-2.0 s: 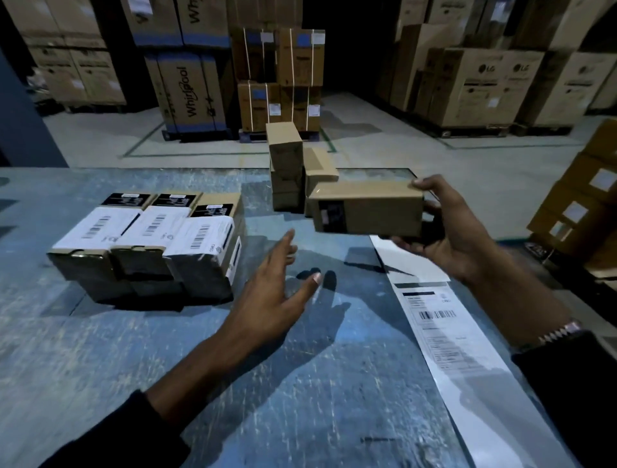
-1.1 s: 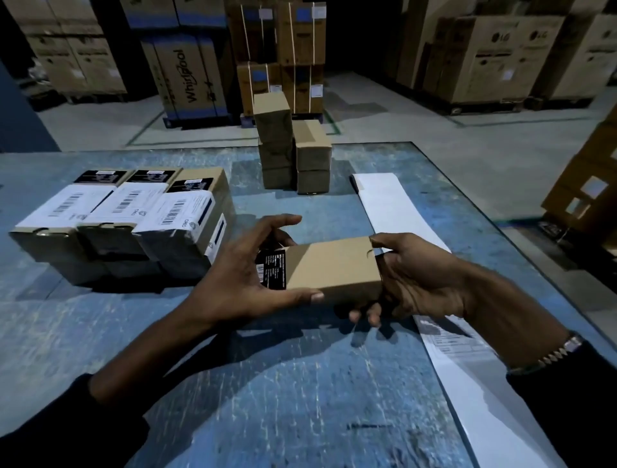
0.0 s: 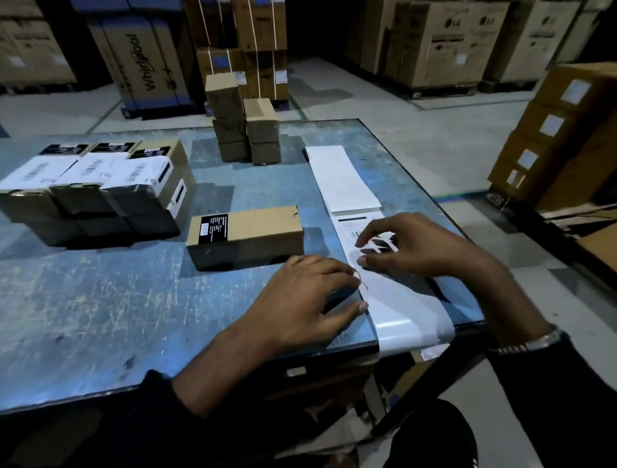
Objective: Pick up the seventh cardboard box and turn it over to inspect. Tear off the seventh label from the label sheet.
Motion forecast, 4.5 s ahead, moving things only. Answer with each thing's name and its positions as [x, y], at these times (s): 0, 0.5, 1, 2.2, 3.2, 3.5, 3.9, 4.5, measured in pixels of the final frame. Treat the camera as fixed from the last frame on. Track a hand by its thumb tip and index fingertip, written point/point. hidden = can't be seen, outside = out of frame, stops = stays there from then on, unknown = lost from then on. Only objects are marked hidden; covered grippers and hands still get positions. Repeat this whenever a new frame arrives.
white printed shipping label: [366, 241] [386, 284] [395, 304] [390, 301] [385, 294] [384, 295] [386, 293] [394, 279]
long white label sheet strip: [355, 210] [366, 237] [369, 249] stops
left hand: [368, 302]/[361, 280] [369, 369]/[369, 377] [381, 363]/[383, 354] [387, 365]/[389, 353] [385, 366]/[379, 356] [390, 362]/[387, 340] [391, 370]/[385, 339] [390, 329]/[388, 319]
right hand: [362, 260]/[361, 250] [382, 320]/[366, 299] [398, 350]/[381, 331] [392, 349]/[387, 338] [401, 297]/[399, 301] [400, 303]/[397, 305] [404, 276]/[405, 284] [408, 248]/[410, 258]

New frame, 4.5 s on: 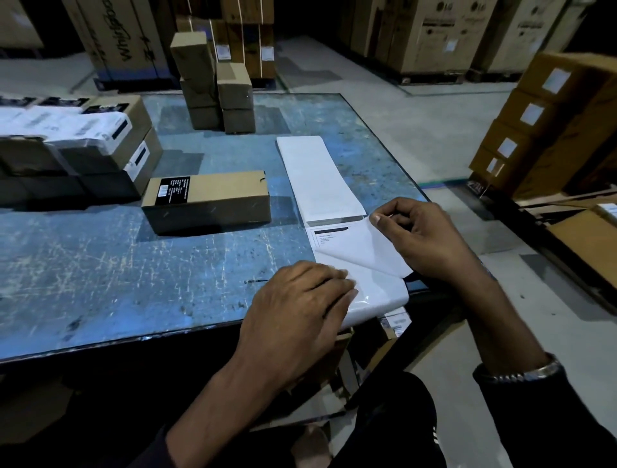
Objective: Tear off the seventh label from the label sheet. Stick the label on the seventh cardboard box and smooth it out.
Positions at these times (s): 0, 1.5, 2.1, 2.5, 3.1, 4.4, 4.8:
white printed shipping label: [360, 246] [379, 236] [396, 221] [419, 210] [402, 161] [232, 172] [227, 178]
long white label sheet strip: [335, 218] [338, 221] [335, 221] [343, 229] [335, 210] stops
left hand: [350, 292]/[350, 284] [349, 269]/[331, 186] [349, 271]/[337, 198] [347, 270]/[347, 212] [313, 156]/[322, 180] [198, 132]/[204, 148] [194, 137]/[199, 150]
right hand: [375, 215]/[377, 225] [404, 203]/[400, 211] [448, 192]/[441, 195] [478, 195]/[471, 193] [445, 150]/[438, 151] [267, 192]/[275, 219] [263, 204]/[264, 227]

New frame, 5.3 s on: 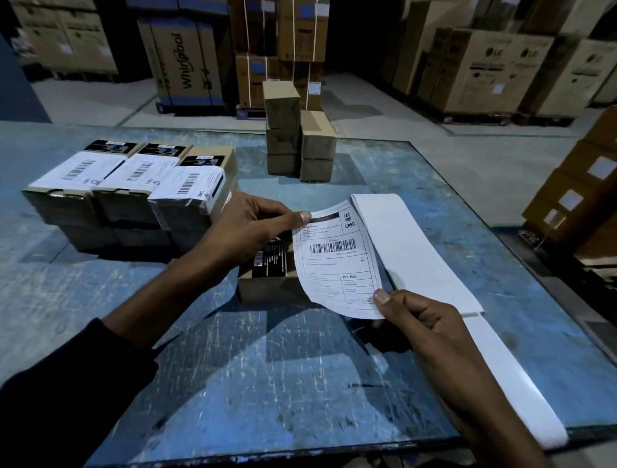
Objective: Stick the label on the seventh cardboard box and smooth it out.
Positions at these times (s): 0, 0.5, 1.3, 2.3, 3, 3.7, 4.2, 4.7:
white printed shipping label: [337, 261] [333, 264] [330, 264] [329, 268] [328, 273] [328, 273] [332, 270] [322, 261]
left hand: [306, 216]/[304, 229] [302, 223]/[303, 233] [299, 226]/[303, 231] [299, 228]/[300, 236] [298, 230]/[298, 239] [303, 230]/[299, 244] [304, 225]/[294, 242] [282, 233]/[284, 232]
right hand: [380, 294]/[376, 329] [372, 299]/[366, 329] [370, 298]/[361, 327] [371, 296]/[361, 321] [366, 298]/[362, 327] [354, 318]/[374, 325] [372, 245]/[373, 253] [289, 276]/[289, 236]

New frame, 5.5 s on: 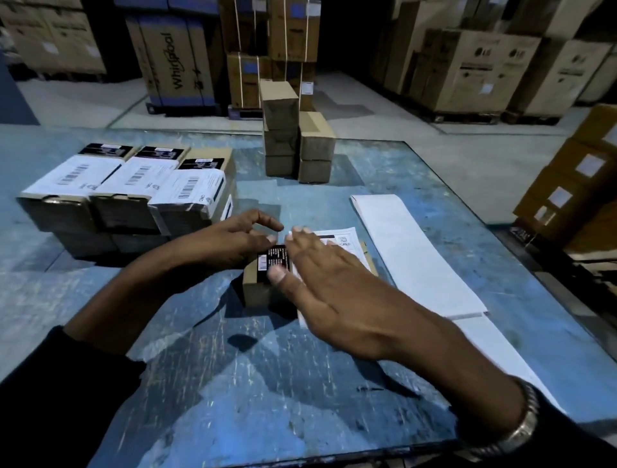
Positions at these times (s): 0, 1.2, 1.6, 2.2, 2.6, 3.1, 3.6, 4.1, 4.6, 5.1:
small brown cardboard box with black sticker: [287, 271] [287, 271] [287, 271] [287, 271] [301, 274] [328, 236] [325, 230] [325, 241] [320, 246] [317, 244]
white printed shipping label: [330, 259] [324, 270] [333, 274] [325, 272] [330, 275] [356, 226] [347, 226] [343, 242] [342, 245] [338, 239]
left hand: [277, 237]/[282, 231] [279, 240]/[281, 231] [277, 241]/[278, 238] [279, 241]/[279, 245] [280, 306]/[284, 253] [303, 254]/[299, 212] [292, 208]/[294, 194] [310, 209]/[305, 221] [324, 237]/[299, 220] [314, 225]/[296, 220]
right hand: [278, 271]/[286, 229] [297, 286]/[310, 233] [341, 274]/[360, 227] [315, 286]/[315, 235] [330, 280]/[334, 232] [397, 179]/[361, 188] [362, 215]/[341, 204] [358, 221]/[340, 214] [356, 235]/[342, 218] [361, 273]/[347, 204]

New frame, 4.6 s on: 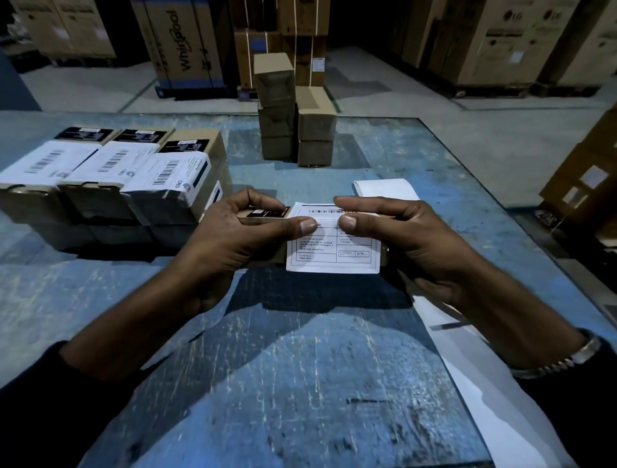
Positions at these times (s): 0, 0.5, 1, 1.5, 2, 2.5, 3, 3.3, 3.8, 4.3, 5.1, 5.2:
small brown cardboard box with black sticker: [311, 238] [308, 236] [309, 238] [311, 240] [309, 242] [317, 235] [318, 218] [324, 230] [306, 233] [309, 238] [314, 234] [313, 231]
white printed shipping label: [334, 238] [330, 232] [331, 232] [337, 237] [332, 237] [337, 234] [342, 216] [346, 230] [326, 228] [331, 232] [338, 229] [338, 227]
left hand: [309, 231]/[286, 210] [301, 216]/[283, 210] [299, 215]/[286, 210] [302, 217]/[288, 213] [305, 215]/[286, 217] [308, 262]/[282, 212] [300, 245]/[283, 201] [313, 252]/[291, 210] [293, 207]/[281, 207] [295, 206]/[289, 210] [300, 246]/[283, 209] [298, 243]/[283, 207]
right hand: [349, 228]/[336, 207] [355, 271]/[341, 191] [329, 243]/[350, 182] [337, 201]/[347, 188] [317, 275]/[358, 182] [334, 227]/[357, 194] [346, 255]/[358, 182] [331, 210]/[359, 186] [351, 199]/[350, 193] [347, 203]/[350, 200] [325, 252]/[360, 180] [329, 266]/[360, 174]

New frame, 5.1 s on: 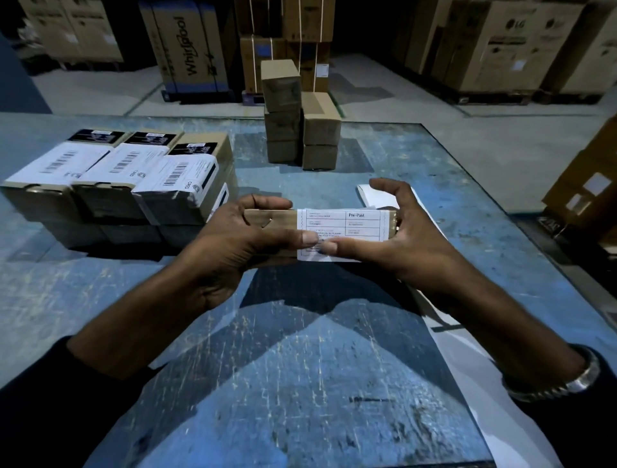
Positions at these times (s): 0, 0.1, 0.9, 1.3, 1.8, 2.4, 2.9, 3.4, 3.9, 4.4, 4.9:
small brown cardboard box with black sticker: [319, 235] [319, 233] [325, 202] [312, 193] [296, 181] [301, 193] [310, 181] [321, 195] [321, 192] [310, 186] [320, 197]
white printed shipping label: [343, 231] [343, 229] [348, 189] [332, 177] [316, 167] [319, 180] [334, 170] [345, 180] [346, 176] [334, 173] [333, 191]
left hand: [306, 247]/[289, 211] [304, 244]/[289, 209] [299, 204]/[301, 197] [316, 215]/[285, 181] [287, 168]/[226, 126] [318, 203]/[236, 148] [279, 168]/[233, 127] [311, 196]/[252, 167] [300, 191]/[254, 161] [292, 186]/[244, 155] [280, 170]/[280, 186]
right hand: [330, 253]/[364, 183] [334, 267]/[364, 178] [326, 212]/[370, 163] [348, 197]/[367, 153] [386, 174]/[364, 150] [366, 187]/[358, 169] [383, 177]/[371, 160] [355, 195]/[378, 165] [365, 189]/[380, 162] [380, 182]/[376, 156] [362, 195]/[408, 127]

